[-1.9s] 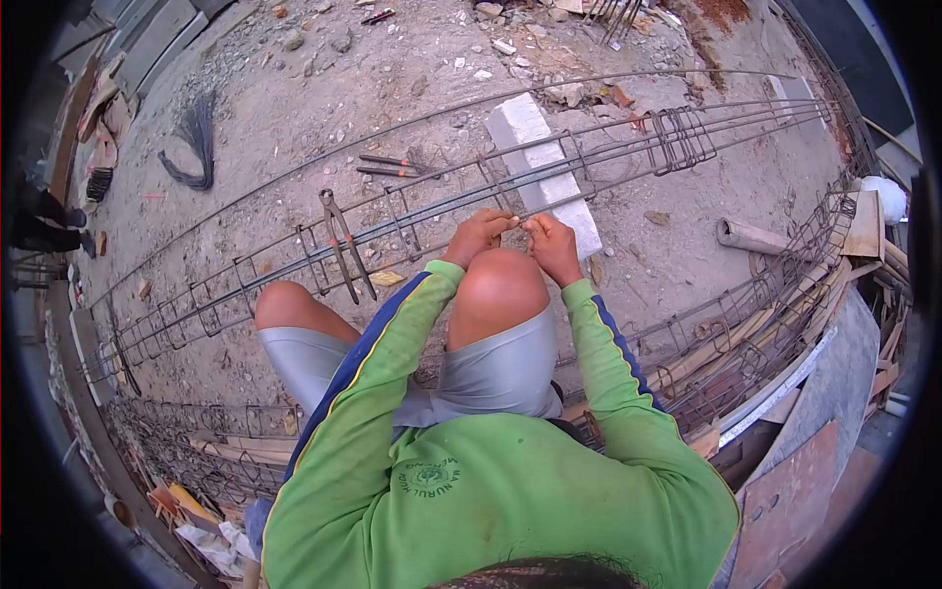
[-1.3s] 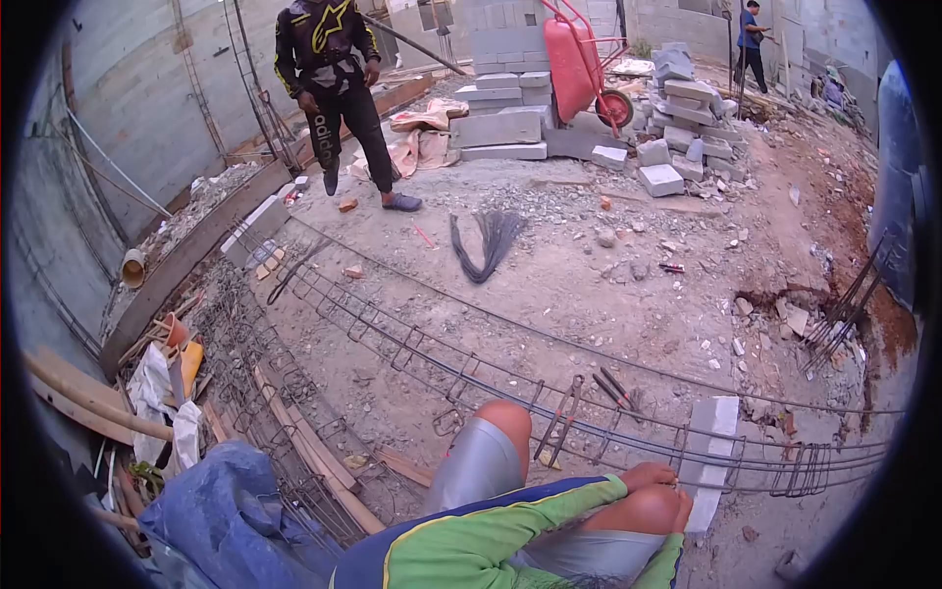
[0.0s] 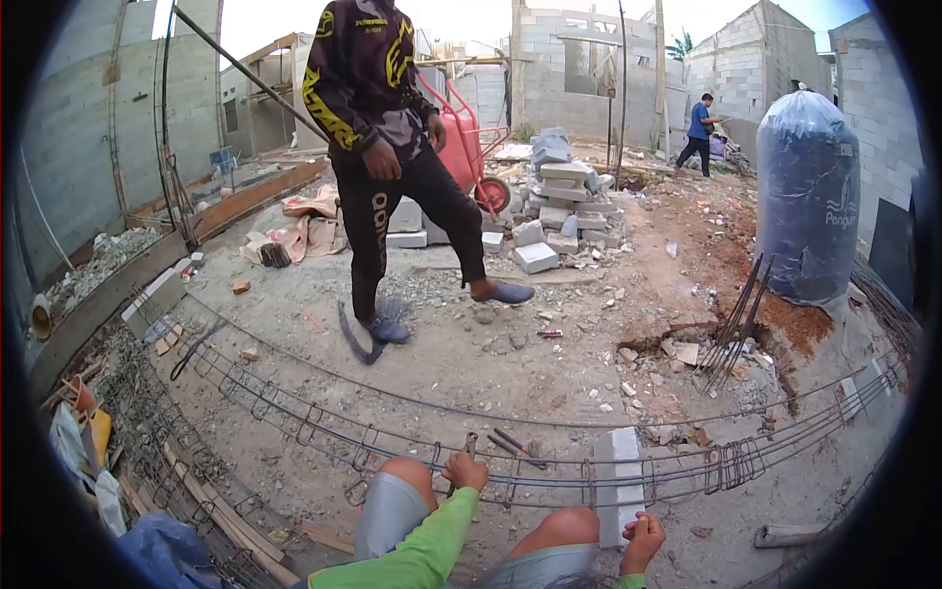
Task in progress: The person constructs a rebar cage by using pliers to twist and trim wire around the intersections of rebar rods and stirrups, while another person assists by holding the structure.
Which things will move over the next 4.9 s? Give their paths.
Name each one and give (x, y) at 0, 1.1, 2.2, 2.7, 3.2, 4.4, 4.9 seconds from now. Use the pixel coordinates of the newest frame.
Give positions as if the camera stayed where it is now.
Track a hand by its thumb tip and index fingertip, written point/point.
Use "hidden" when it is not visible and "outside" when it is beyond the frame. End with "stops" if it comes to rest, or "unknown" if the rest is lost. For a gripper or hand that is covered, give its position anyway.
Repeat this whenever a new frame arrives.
long rusty steel pincer pliers: (468, 462) (610, 528) (612, 524) (603, 533) (598, 535) (576, 539) (575, 538)
left hand: (476, 464)/(467, 459) (589, 494)/(595, 492) (593, 498)/(591, 497) (591, 500)/(590, 498) (589, 497)/(588, 495) (591, 458)/(578, 463) (594, 457)/(582, 463)
right hand: (645, 518)/(636, 517) (610, 549)/(619, 537) (613, 543)/(615, 522) (607, 549)/(619, 536) (581, 560)/(578, 560) (572, 551)/(576, 548) (571, 549)/(579, 545)

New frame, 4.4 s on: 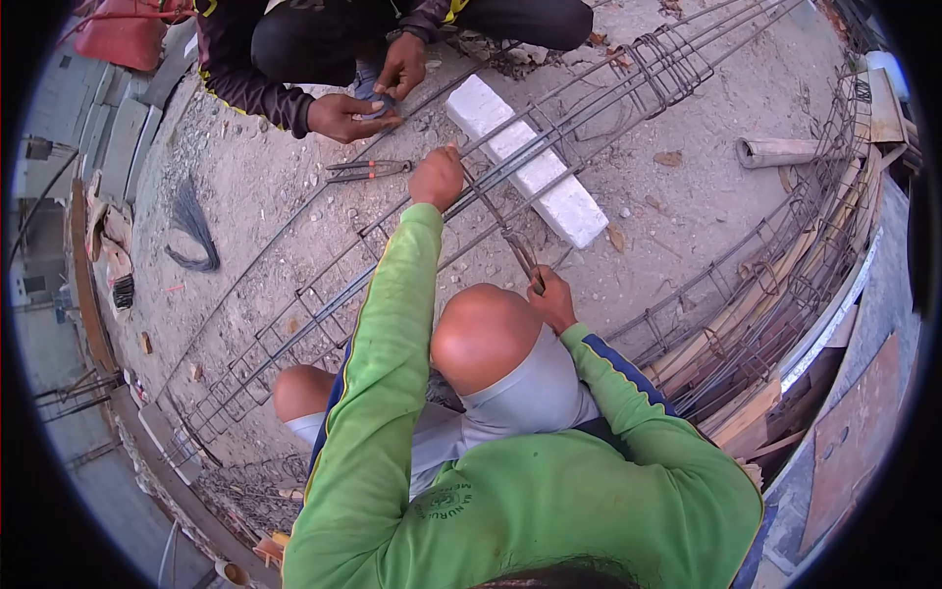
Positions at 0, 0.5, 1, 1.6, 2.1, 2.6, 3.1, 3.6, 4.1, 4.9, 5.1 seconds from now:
long rusty steel pincer pliers: (524, 261) (523, 258) (550, 285) (535, 267) (536, 258) (545, 261) (565, 265) hidden hidden hidden hidden
left hand: (454, 151)/(446, 162) (454, 149)/(449, 162) (450, 157)/(449, 167) (451, 154)/(448, 164) (449, 153)/(447, 166) (451, 151)/(449, 167) (453, 153)/(451, 170) (453, 156)/(453, 168) (455, 160)/(449, 171) (469, 177)/(445, 166) (452, 197)/(426, 174)
right hand: (533, 284)/(534, 275) (529, 280)/(534, 265) (560, 300)/(543, 306) (544, 290)/(548, 268) (544, 288)/(542, 272) (563, 304)/(549, 305) (587, 291)/(588, 276) (562, 304)/(560, 303) (572, 294)/(564, 284) (561, 315)/(565, 307) (560, 308)/(562, 290)

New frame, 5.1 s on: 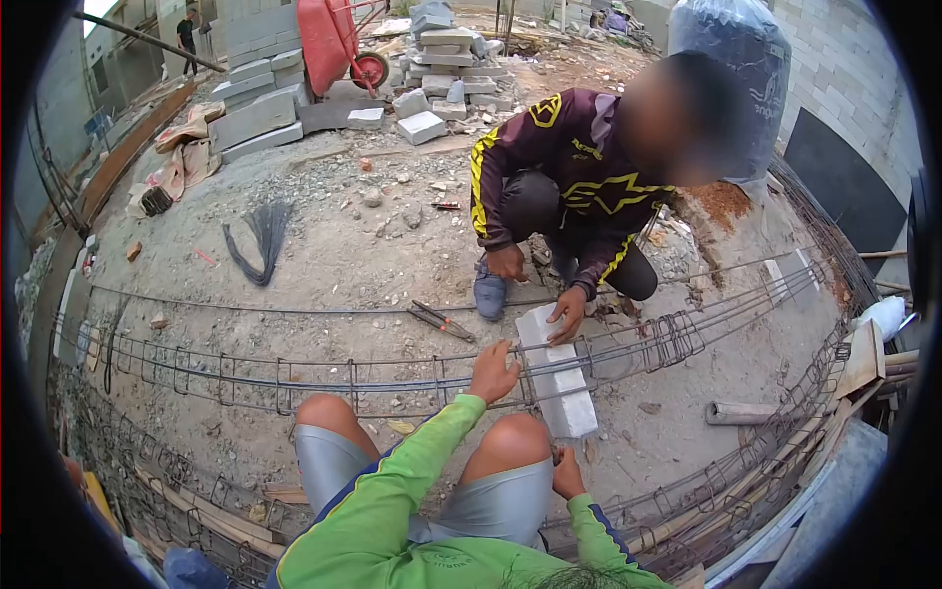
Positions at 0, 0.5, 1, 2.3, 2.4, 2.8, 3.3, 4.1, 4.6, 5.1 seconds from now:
long rusty steel pincer pliers: hidden (560, 471) (581, 464) (408, 376) (406, 379) (412, 399) stops
short piece of thin tie wire: hidden hidden hidden (306, 318) (307, 323) (369, 344) (379, 359) (368, 362) (353, 366) (360, 368)
left hand: (519, 364)/(509, 344) (453, 371)/(450, 361) (463, 381)/(469, 363) (313, 319)/(316, 316) (312, 323)/(317, 323) (362, 342)/(371, 338) (372, 361)/(383, 357) (344, 356)/(357, 346) (326, 355)/(339, 348) (334, 354)/(348, 347)
right hand: (545, 469)/(549, 460) (562, 461)/(551, 466) (577, 501)/(565, 481) (416, 403)/(421, 383) (418, 403)/(423, 384) (387, 353)/(388, 355) (413, 433)/(407, 432) (413, 381)/(410, 374) (396, 386)/(397, 381) (397, 393)/(401, 387)

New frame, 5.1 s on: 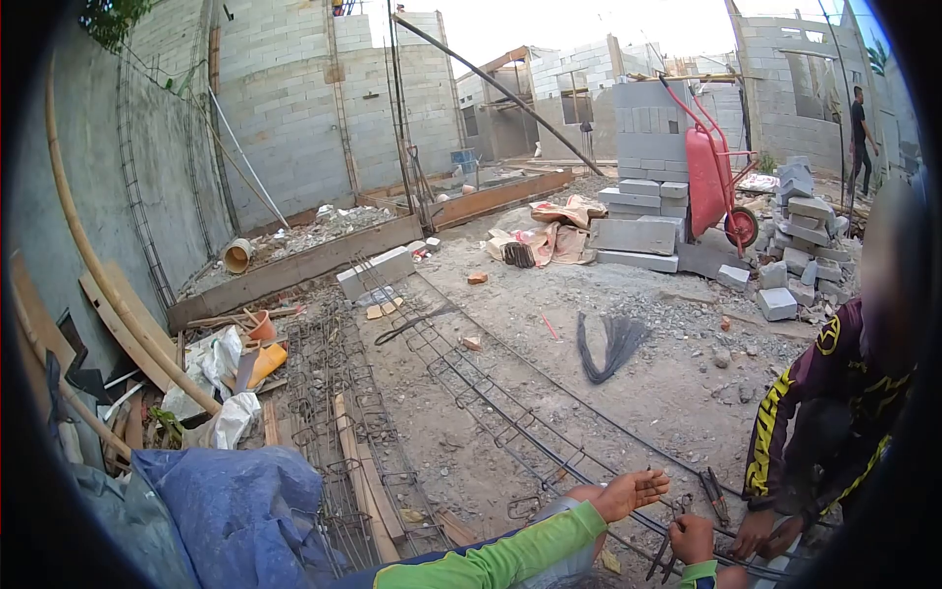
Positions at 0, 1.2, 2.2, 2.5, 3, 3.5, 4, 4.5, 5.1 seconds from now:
right hand: (672, 528)/(676, 526) (672, 528)/(677, 527) (677, 522)/(682, 521) (698, 502)/(691, 509) (649, 559)/(650, 556) (680, 516)/(673, 517) (671, 523)/(664, 520) (667, 528)/(661, 523) (674, 523)/(668, 520)

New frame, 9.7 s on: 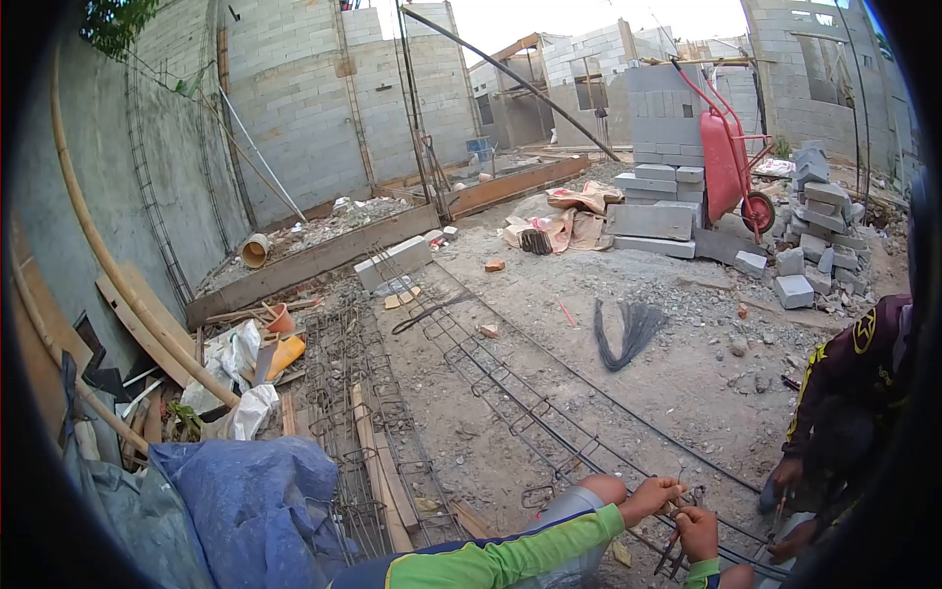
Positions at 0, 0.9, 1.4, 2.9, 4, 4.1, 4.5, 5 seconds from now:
short piece of thin tie wire: (677, 501) (678, 503) (678, 502) (679, 501) (680, 486) (676, 486) (721, 469) hidden
left hand: (682, 486)/(685, 491) (683, 486)/(683, 494) (684, 485)/(682, 495) (684, 487)/(682, 496) (677, 472)/(681, 471) (675, 471)/(679, 473) (662, 461)/(670, 466) (699, 523)/(694, 496)
right hand: (680, 517)/(672, 522) (680, 517)/(672, 520) (681, 516)/(673, 520) (682, 518)/(673, 520) (686, 497)/(676, 496) (680, 497)/(671, 497) (738, 480)/(726, 482) unknown

